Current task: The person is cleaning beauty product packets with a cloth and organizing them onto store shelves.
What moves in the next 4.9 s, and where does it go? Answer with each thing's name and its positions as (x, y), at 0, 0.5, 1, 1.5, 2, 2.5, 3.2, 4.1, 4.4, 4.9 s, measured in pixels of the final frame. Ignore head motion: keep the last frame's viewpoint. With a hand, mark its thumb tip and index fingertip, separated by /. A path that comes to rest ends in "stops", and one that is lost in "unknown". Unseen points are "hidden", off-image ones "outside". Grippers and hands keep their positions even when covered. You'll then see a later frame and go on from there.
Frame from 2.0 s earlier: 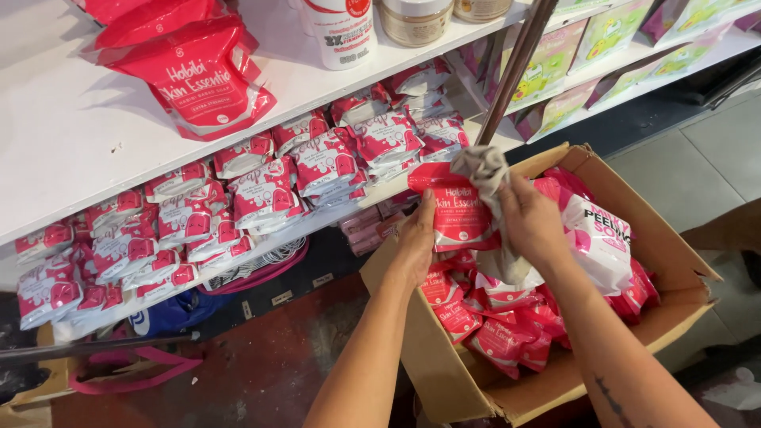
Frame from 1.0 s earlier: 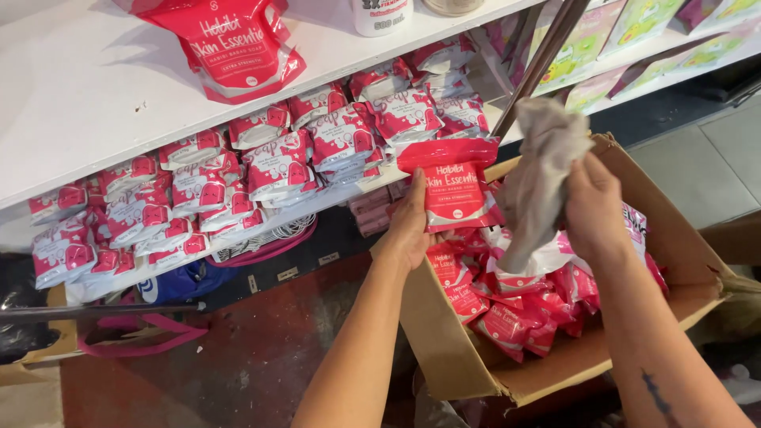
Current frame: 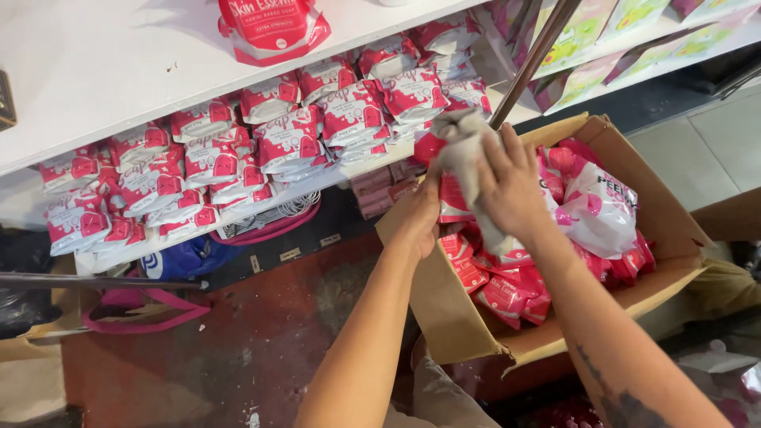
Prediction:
grey-beige cleaning cloth: (468, 166) (475, 165) (483, 160) (558, 157) (476, 168) (508, 226) (485, 204) (527, 182) (546, 129) (534, 151)
red Habibi Skin Essentials pouch: (446, 178) (454, 188) (459, 180) (464, 172) (447, 179) (471, 180) (420, 207) (478, 209) (488, 177) (500, 191)
left hand: (439, 165)/(454, 169) (445, 163)/(468, 176) (455, 172)/(464, 170) (430, 155)/(456, 169) (440, 174)/(442, 173) (435, 166)/(442, 170) (382, 183)/(432, 179) (450, 183)/(487, 180) (454, 153)/(501, 153) (481, 171)/(515, 177)
right hand: (485, 159)/(484, 139) (475, 197)/(486, 167) (456, 201)/(467, 165) (571, 142)/(556, 133) (481, 169)/(487, 144) (522, 181)/(490, 175) (504, 192)/(491, 151) (536, 167)/(528, 174) (539, 192)/(538, 157) (540, 135)/(529, 142)

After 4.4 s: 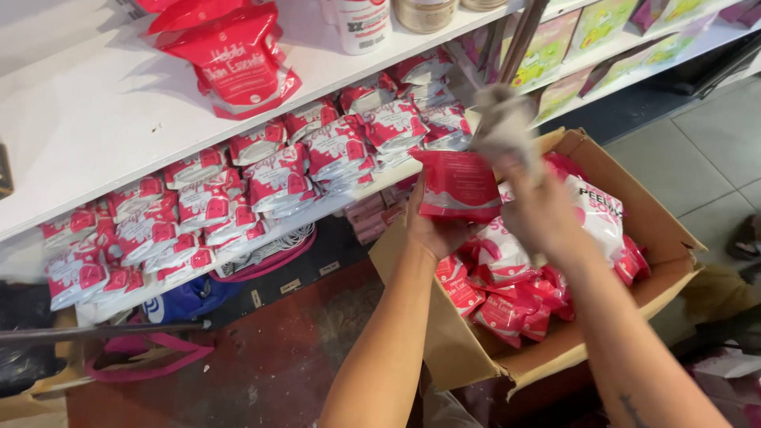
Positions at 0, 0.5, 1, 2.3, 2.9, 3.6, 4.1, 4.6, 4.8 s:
grey-beige cleaning cloth: (507, 137) (499, 158) (459, 146) (233, 203) (143, 100) (127, 31) (117, 21) (114, 24) (129, 82)
red Habibi Skin Essentials pouch: (458, 187) (472, 200) (412, 188) (150, 178) (92, 97) outside outside outside outside
left hand: (423, 167)/(468, 163) (451, 182)/(485, 185) (381, 172)/(421, 169) (143, 207)/(70, 179) (99, 123)/(15, 92) (94, 28)/outside (101, 22)/outside (110, 65)/(29, 28) (144, 111)/(85, 73)
right hand: (507, 197)/(504, 164) (501, 143)/(495, 150) (472, 138)/(450, 151) (206, 204)/(211, 178) (158, 146)/(146, 92) (110, 74)/(122, 23) (107, 65)/(118, 16) (116, 60)/(119, 27) (128, 103)/(134, 85)

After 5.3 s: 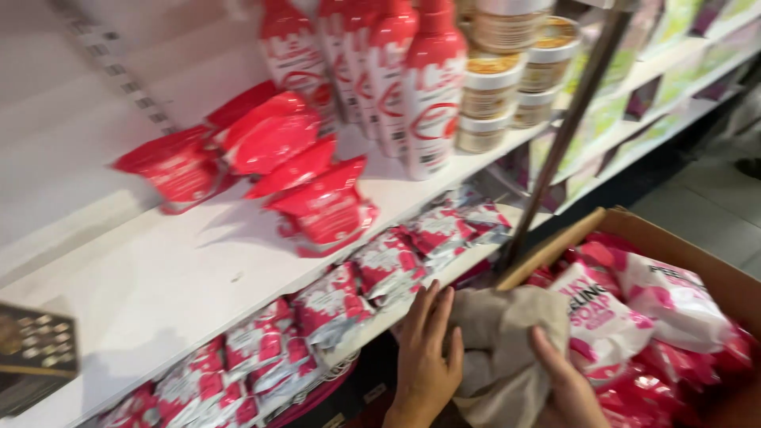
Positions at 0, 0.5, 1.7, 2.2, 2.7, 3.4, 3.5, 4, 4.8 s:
grey-beige cleaning cloth: (505, 351) (716, 364) (696, 319) (695, 318) (694, 318) (584, 337) (569, 348) (671, 353) (629, 330)
pinkish-red Habibi Skin Essentials pouch: hidden hidden (574, 282) (574, 282) (584, 293) (583, 328) (583, 335) (582, 380) (625, 375)
white Milky Peeling Soap packet: (597, 316) (561, 321) hidden hidden hidden outside stops
left hand: (458, 331)/(445, 287) (588, 310)/(533, 286) unknown
right hand: (537, 329)/(511, 310) (726, 359)/(703, 359) (724, 326)/(699, 317) unknown

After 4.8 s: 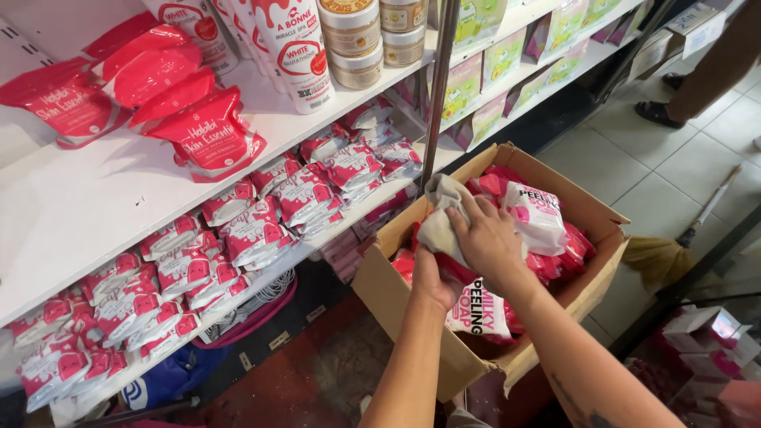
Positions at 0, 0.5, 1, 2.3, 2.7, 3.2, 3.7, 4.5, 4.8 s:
grey-beige cleaning cloth: (445, 220) (445, 211) (497, 252) (432, 195) (478, 203) (435, 192) (454, 174) (465, 209) (363, 226)
pinkish-red Habibi Skin Essentials pouch: (445, 254) (440, 242) (455, 210) hidden (440, 210) (430, 211) (419, 213) (406, 233) (389, 238)
left hand: (430, 226)/(454, 213) (413, 223)/(438, 209) (408, 209)/(430, 193) (408, 190)/(446, 179) (414, 192)/(447, 192) (406, 196)/(437, 179) (384, 201)/(422, 197) (360, 222)/(400, 214) (348, 237)/(379, 221)
right hand: (446, 214)/(457, 187) (453, 213)/(463, 188) (515, 205)/(478, 206) (423, 223)/(431, 189) (468, 169)/(477, 169) (406, 214)/(413, 180) (445, 170)/(457, 162) (452, 184)/(464, 195) (357, 250)/(359, 214)

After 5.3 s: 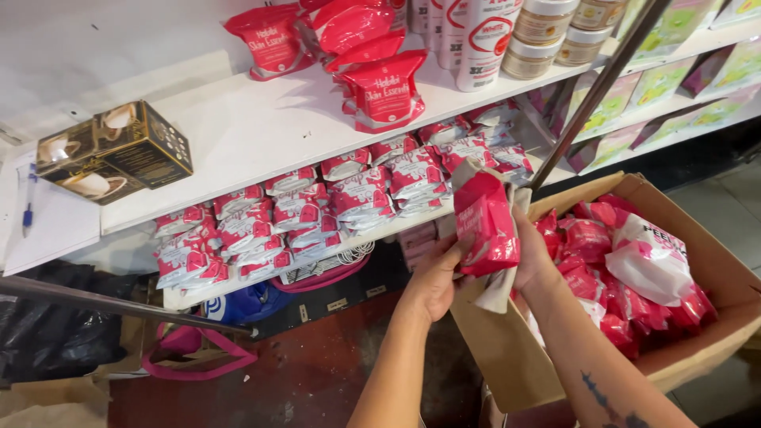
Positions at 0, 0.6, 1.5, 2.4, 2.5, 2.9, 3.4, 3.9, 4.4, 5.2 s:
grey-beige cleaning cloth: (504, 256) (370, 187) (285, 99) (277, 87) (278, 93) (374, 180) (573, 245) (584, 256) (580, 258) (590, 284)
pinkish-red Habibi Skin Essentials pouch: (485, 224) (311, 168) (254, 72) (272, 72) stops
red Habibi Skin Essentials pouch: hidden (521, 254) (521, 254) (521, 254) (521, 254) (521, 254) (521, 254) (521, 254) (531, 249) (572, 252)
left hand: (464, 238)/(470, 231) (315, 182)/(308, 179) (262, 85)/(229, 79) (250, 91)/(237, 80) (253, 97)/(241, 85) (348, 169)/(331, 139) (514, 233)/(521, 206) (524, 245)/(522, 242) (527, 237)/(529, 239) (539, 210)/(553, 211)
right hand: (508, 199)/(478, 203) (361, 180)/(364, 180) (279, 127)/(283, 91) (282, 124)/(282, 87) (284, 133)/(282, 94) (384, 218)/(375, 186) (560, 272)/(571, 244) (571, 277)/(586, 253) (570, 276)/(583, 254) (616, 243)/(586, 241)

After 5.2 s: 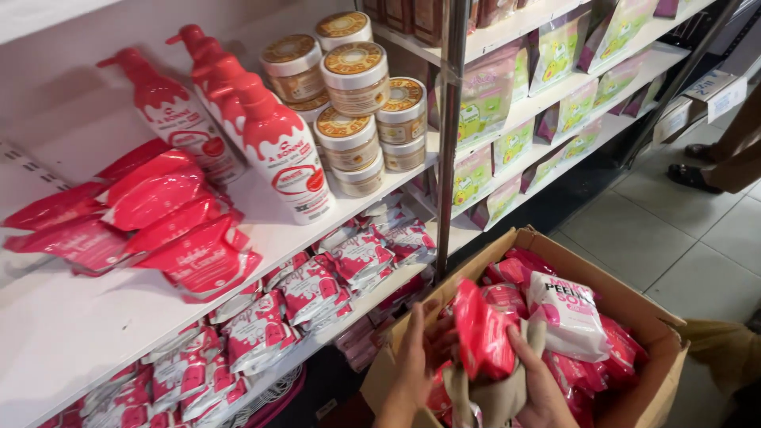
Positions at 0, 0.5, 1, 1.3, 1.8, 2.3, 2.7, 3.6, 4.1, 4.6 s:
grey-beige cleaning cloth: (499, 386) (503, 413) (432, 358) (412, 365) (462, 309) (354, 345) (421, 310) (440, 369) (415, 322) (354, 299)
red Habibi Skin Essentials pouch: (482, 333) (441, 353) (405, 344) (384, 354) (411, 339) (365, 349) (367, 346) (397, 328) (392, 319) (369, 332)
left hand: (421, 312)/(440, 304) (405, 364)/(427, 351) (401, 355)/(440, 341) (386, 361)/(409, 345) (364, 356)/(392, 343) (336, 360)/(364, 346) (308, 369)/(338, 357) (338, 344)/(373, 335) (362, 345)/(367, 329) (309, 329)/(363, 306)
right hand: (509, 331)/(484, 327) (509, 383)/(496, 365) (427, 423)/(437, 363) (400, 393)/(412, 343) (446, 299)/(469, 308) (355, 372)/(365, 326) (412, 298)/(424, 289) (442, 310)/(418, 328) (403, 359)/(412, 343) (355, 358)/(354, 320)

